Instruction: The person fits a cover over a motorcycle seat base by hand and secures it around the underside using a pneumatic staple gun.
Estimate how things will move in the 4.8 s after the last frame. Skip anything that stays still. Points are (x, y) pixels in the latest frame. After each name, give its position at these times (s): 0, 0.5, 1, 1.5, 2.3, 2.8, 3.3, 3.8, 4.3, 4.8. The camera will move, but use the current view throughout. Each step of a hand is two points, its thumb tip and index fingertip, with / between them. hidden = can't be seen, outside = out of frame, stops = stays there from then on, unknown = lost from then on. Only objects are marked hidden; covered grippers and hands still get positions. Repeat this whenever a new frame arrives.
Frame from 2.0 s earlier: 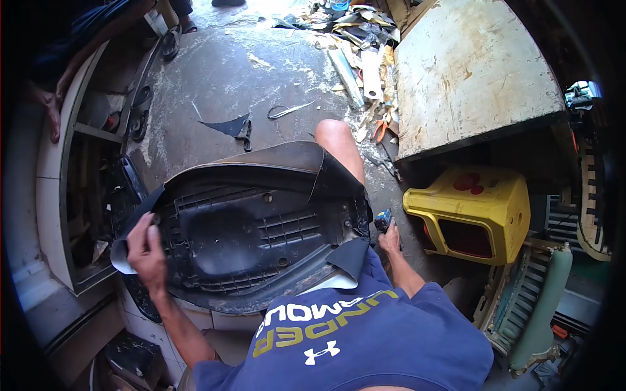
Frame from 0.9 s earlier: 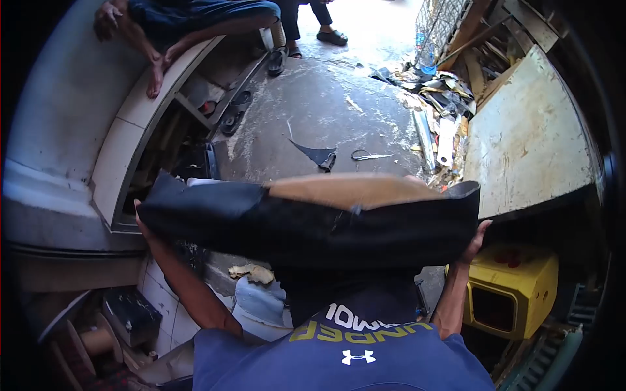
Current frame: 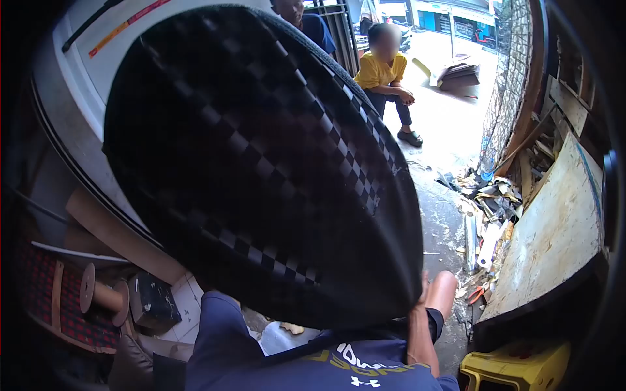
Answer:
motorcycle seat with black cover: (269, 171) (335, 160) (389, 234) (426, 324) (416, 329) (423, 333) (417, 328) (412, 317) (409, 308) (404, 303)
left hand: (153, 187)/(199, 150) (258, 122)/(310, 83) (448, 207)/(463, 186) (455, 320)/(464, 319) (451, 323)/(461, 316) (442, 321)/(445, 316) (435, 309)/(440, 309) (427, 308)/(439, 312) (450, 316)/(454, 316) (456, 313)/(459, 312)
right hand: (429, 272)/(407, 267) (385, 277)/(366, 272) (377, 263)/(361, 260) (463, 315)/(446, 299) (442, 358)/(437, 340) (433, 351)/(434, 348) (444, 344)/(436, 335) (446, 341)/(440, 332) (454, 337)/(459, 337) (449, 347)/(453, 342)

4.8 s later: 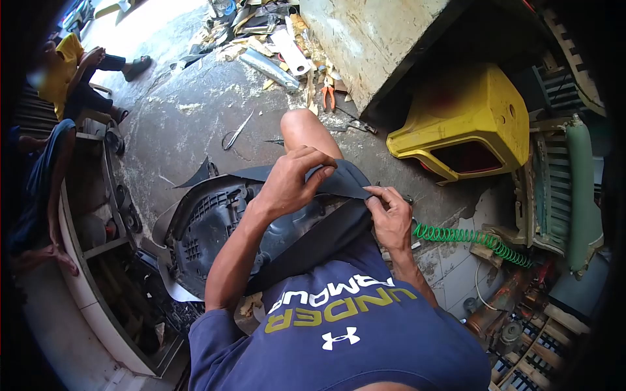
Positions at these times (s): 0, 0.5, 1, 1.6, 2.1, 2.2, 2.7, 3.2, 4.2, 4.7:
motorcycle seat with black cover: (269, 233) (267, 225) (270, 231) (263, 234) (258, 237) (258, 237) (260, 223) (235, 224) (243, 193) (237, 180)
blue pneumatic staple gun: (394, 204) (388, 204) (385, 201) (391, 191) (381, 194) (392, 180) hidden hidden (377, 209) (377, 209)
orange-handled pliers: (329, 95) (329, 95) (329, 95) (329, 95) (329, 95) (329, 95) (329, 95) (329, 95) (329, 95) (335, 108)
left hand: (328, 171)/(330, 164) (361, 229)/(358, 208) (357, 240)/(363, 216) (356, 242)/(361, 225) (354, 245)/(359, 231) (353, 244)/(358, 231) (181, 282)/(173, 291) (180, 282)/(179, 269) (178, 144)/(179, 143) (182, 129)/(183, 124)
right hand: (368, 199)/(366, 188) (387, 205)/(386, 199) (388, 209)/(388, 194) (412, 200)/(414, 190) (403, 203)/(406, 192) (409, 194)/(408, 183) (384, 209)/(387, 189) (368, 156)/(340, 161) (318, 108)/(336, 98) (334, 117)/(335, 117)

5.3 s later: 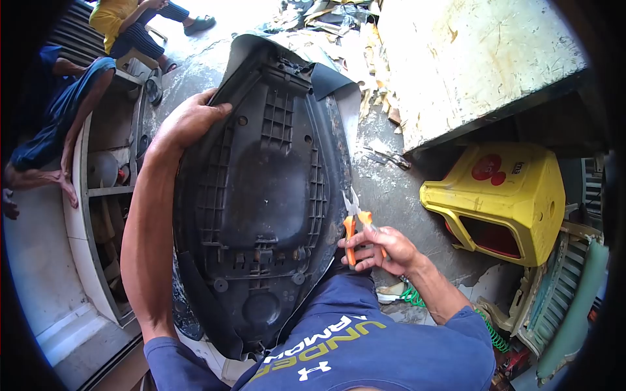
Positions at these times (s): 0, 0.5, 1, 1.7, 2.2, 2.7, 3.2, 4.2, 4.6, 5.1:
motorcycle seat with black cover: (266, 195) (266, 196) (267, 198) (265, 199) (160, 130) (211, 104) (241, 166) (218, 179) (236, 182) (201, 135)
orange-handled pliers: (357, 225) (357, 227) (385, 192) (405, 180) stops
left hand: (229, 104)/(231, 96) (226, 112)/(231, 106) (223, 115)/(223, 107) (221, 118)/(218, 113) (125, 113)/(149, 109) (76, 212)/(92, 187) (170, 200)/(187, 187) (150, 228)/(163, 223) (175, 207)/(188, 205) (176, 191)/(183, 182)
right hand: (364, 231)/(351, 244) (363, 229)/(351, 242) (379, 202)/(389, 200) (355, 185)/(354, 191) (306, 145)/(287, 136) (322, 161)/(290, 154) (314, 123)/(306, 126) (323, 104)/(317, 117) (290, 121)/(297, 133) (234, 32)/(252, 63)

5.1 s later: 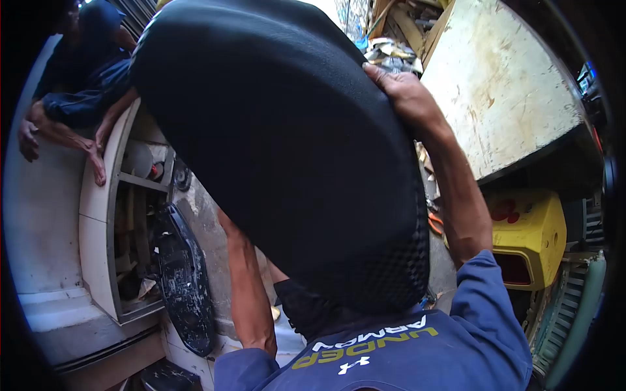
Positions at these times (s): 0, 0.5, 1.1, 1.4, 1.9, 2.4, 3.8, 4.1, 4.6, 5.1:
motorcycle seat with black cover: (298, 147) (293, 330) (318, 275) (322, 268) (325, 237) (331, 256) (337, 258) (373, 225) (307, 201) (295, 213)
blue pneumatic staple gun: hidden hidden hidden hidden hidden hidden hidden hidden (415, 285) (406, 198)
left hand: (242, 197)/(250, 190) (220, 246)/(227, 240) (198, 217)/(199, 212) (313, 254)/(313, 220) (303, 207)/(296, 208) (317, 215)/(306, 218) (318, 238)/(310, 235) (317, 235)/(292, 209) (352, 238)/(352, 233) (358, 244)/(356, 226)
right hand: (370, 71)/(367, 99) (336, 301)/(360, 287) (291, 239)/(304, 244) (318, 242)/(325, 236) (319, 213)/(328, 210) (324, 214)/(330, 220) (335, 223)/(344, 225) (367, 175)/(369, 157) (406, 295)/(418, 283) (401, 215)/(405, 213)

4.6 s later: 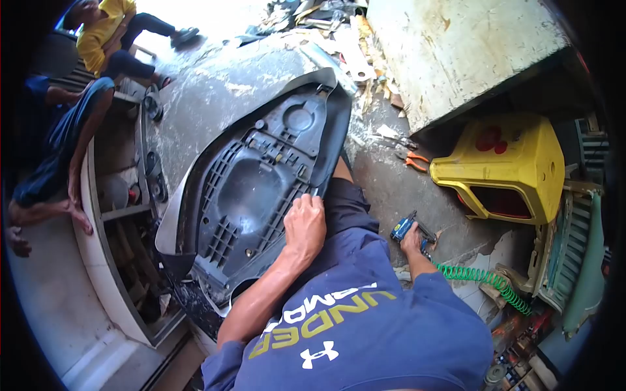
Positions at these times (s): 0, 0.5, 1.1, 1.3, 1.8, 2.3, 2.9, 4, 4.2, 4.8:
motorcycle seat with black cover: (259, 186) (258, 196) (266, 195) (265, 198) (266, 203) (266, 202) (236, 186) (284, 237) (271, 252) (266, 246)
blue pneumatic staple gun: (408, 232) (346, 162) (304, 172) (306, 179) (295, 186) (292, 196) (400, 210) hidden hidden hidden
left hand: (316, 209)/(315, 205) (329, 210)/(323, 191) (332, 208)/(325, 189) (332, 208)/(326, 190) (332, 206)/(325, 190) (330, 205)/(324, 189) (304, 193)/(304, 172) (270, 302)/(281, 299) (212, 261)/(222, 261) (277, 232)/(267, 223)
right hand: (403, 241)/(413, 226) (364, 173)/(369, 168) (336, 175)/(349, 168) (339, 178)/(351, 170) (334, 180)/(350, 173) (333, 189)/(348, 179) (391, 205)/(403, 191) (276, 162)/(306, 177) (285, 213)/(292, 206) (292, 220)/(301, 208)

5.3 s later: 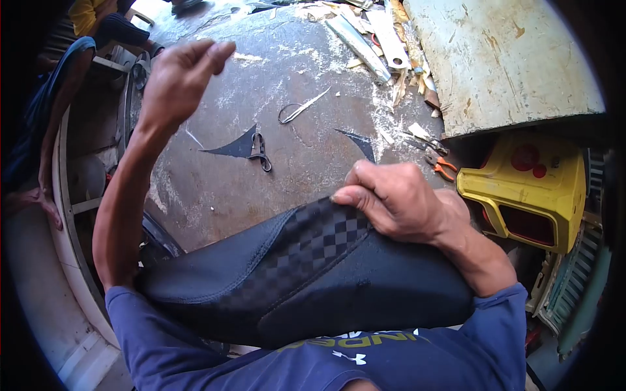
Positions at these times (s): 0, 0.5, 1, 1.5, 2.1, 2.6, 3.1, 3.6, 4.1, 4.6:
motorcycle seat with black cover: (313, 274) (317, 261) (323, 279) (337, 304) (371, 305) (271, 172) (231, 208) (240, 202) (256, 199) (208, 228)
left hand: (255, 72)/(244, 98) (353, 198)/(336, 190) (342, 214)/(312, 230) (335, 252)/(324, 262) (385, 281)/(352, 259) (159, 150)/(182, 167) (151, 199)/(171, 195) (156, 193)/(180, 194) (165, 197)/(191, 196) (171, 290)/(167, 227)
right hand: (341, 197)/(364, 188) (345, 178)/(360, 173) (327, 196)/(337, 204) (330, 263)/(334, 271) (335, 263)/(334, 261) (500, 143)/(520, 102) (251, 289)/(238, 238) (190, 312)/(199, 234) (226, 290)/(237, 217) (251, 296)/(276, 113)

